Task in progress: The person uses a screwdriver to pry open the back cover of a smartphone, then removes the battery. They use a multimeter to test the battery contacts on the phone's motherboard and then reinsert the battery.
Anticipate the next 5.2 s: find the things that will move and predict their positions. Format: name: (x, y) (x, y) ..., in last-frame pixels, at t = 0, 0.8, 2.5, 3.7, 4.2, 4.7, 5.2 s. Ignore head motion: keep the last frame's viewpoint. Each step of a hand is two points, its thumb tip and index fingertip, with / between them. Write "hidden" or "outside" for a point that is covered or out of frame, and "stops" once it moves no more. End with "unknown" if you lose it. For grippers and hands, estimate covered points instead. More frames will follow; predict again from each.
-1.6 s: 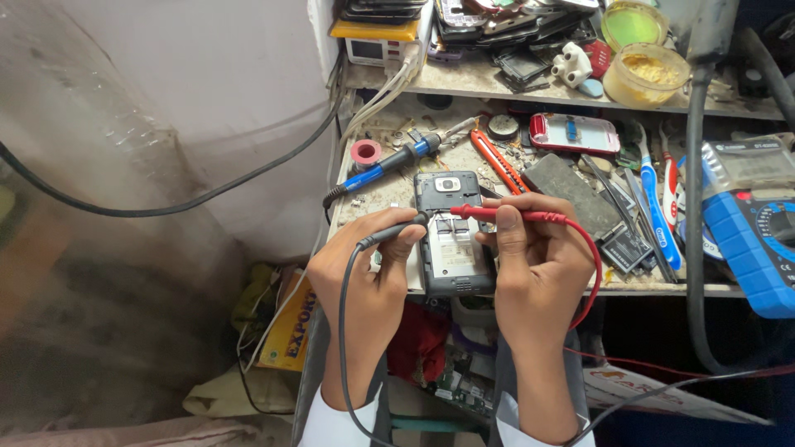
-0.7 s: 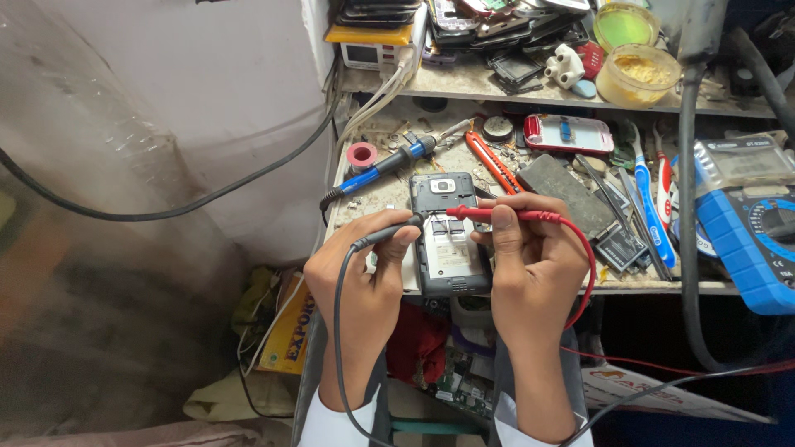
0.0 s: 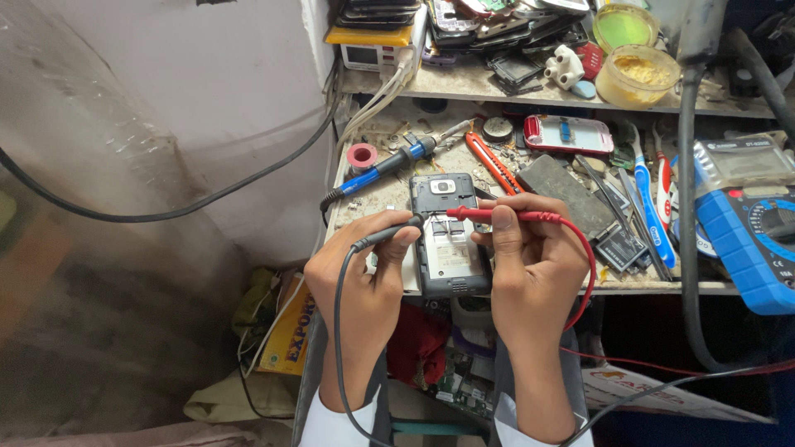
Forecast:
black smartphone with open back: (450, 235) (450, 235) (450, 235) (477, 217) (417, 393) (408, 378) (392, 363)
Samsung phone battery: hidden (542, 252) (542, 252) (542, 252) (542, 252) (532, 254) (575, 335)
red multimeter probe: (499, 215) (550, 229) hidden hidden hidden hidden hidden
black multimeter probe: (388, 232) (389, 268) hidden hidden hidden hidden hidden
left hand: (417, 225)/(405, 218) (434, 249)/(418, 253) (585, 432)/(558, 408) (548, 342)/(548, 332) (328, 326)/(415, 266) (293, 314)/(397, 270) (284, 315)/(390, 265)
right hand: (501, 208)/(500, 203) (574, 216)/(577, 195) (622, 439)/(677, 422) (509, 285)/(500, 263) outside (554, 229)/(555, 222) (579, 351)/(583, 308)

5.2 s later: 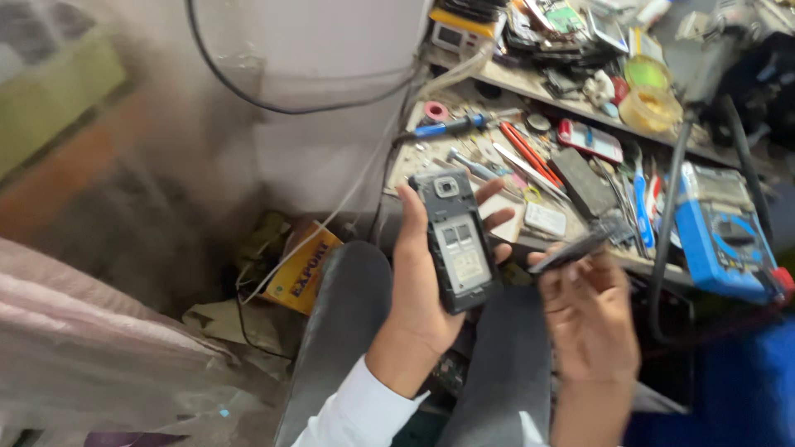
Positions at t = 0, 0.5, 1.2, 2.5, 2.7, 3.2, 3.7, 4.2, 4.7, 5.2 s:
black smartphone with open back: (456, 241) (451, 232) (472, 240) (465, 242) (468, 247) (460, 247) (461, 260) (460, 260) (463, 261) (470, 260)
Samsung phone battery: (570, 253) (560, 292) (545, 264) (570, 283) (592, 289) (527, 256) (507, 295) (509, 286) (502, 295) (489, 289)
left hand: (397, 188)/(468, 176) (405, 184)/(476, 174) (469, 212)/(454, 177) (445, 222)/(487, 184) (443, 232)/(496, 178) (404, 216)/(495, 203) (395, 261)/(455, 164) (383, 270)/(473, 178) (383, 251)/(502, 204) (394, 232)/(507, 212)
right hand: (571, 266)/(576, 241) (543, 295)/(558, 279) (558, 280)/(558, 245) (581, 287)/(600, 264) (577, 303)/(593, 259) (544, 276)/(548, 240) (528, 297)/(546, 317) (522, 321)/(538, 288) (532, 343)/(527, 326) (505, 326)/(513, 281)

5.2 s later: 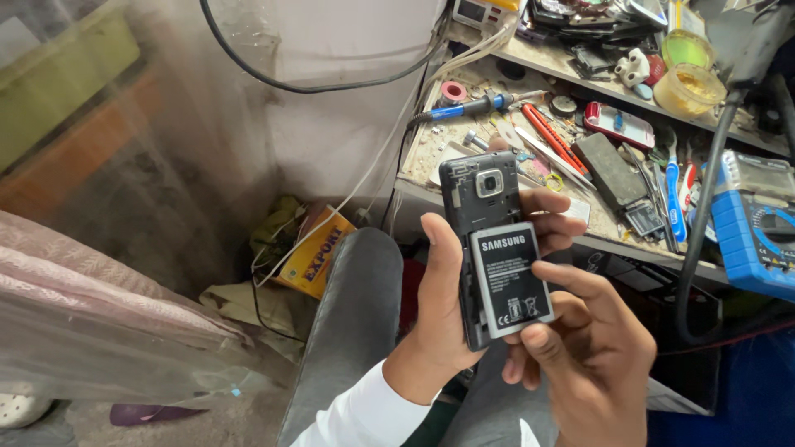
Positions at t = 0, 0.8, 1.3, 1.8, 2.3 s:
black smartphone with open back: (492, 248) (481, 249) (501, 256) (465, 240) (346, 184)
Samsung phone battery: (512, 279) (498, 272) (509, 283) (478, 258) hidden
left hand: (417, 214)/(538, 198) (410, 205)/(528, 187) (439, 227)/(549, 221) (395, 211)/(513, 191) (316, 184)/(334, 172)
right hand: (527, 318)/(537, 272) (501, 303)/(531, 268) (524, 314)/(532, 280) (485, 332)/(490, 262) (443, 299)/(458, 241)

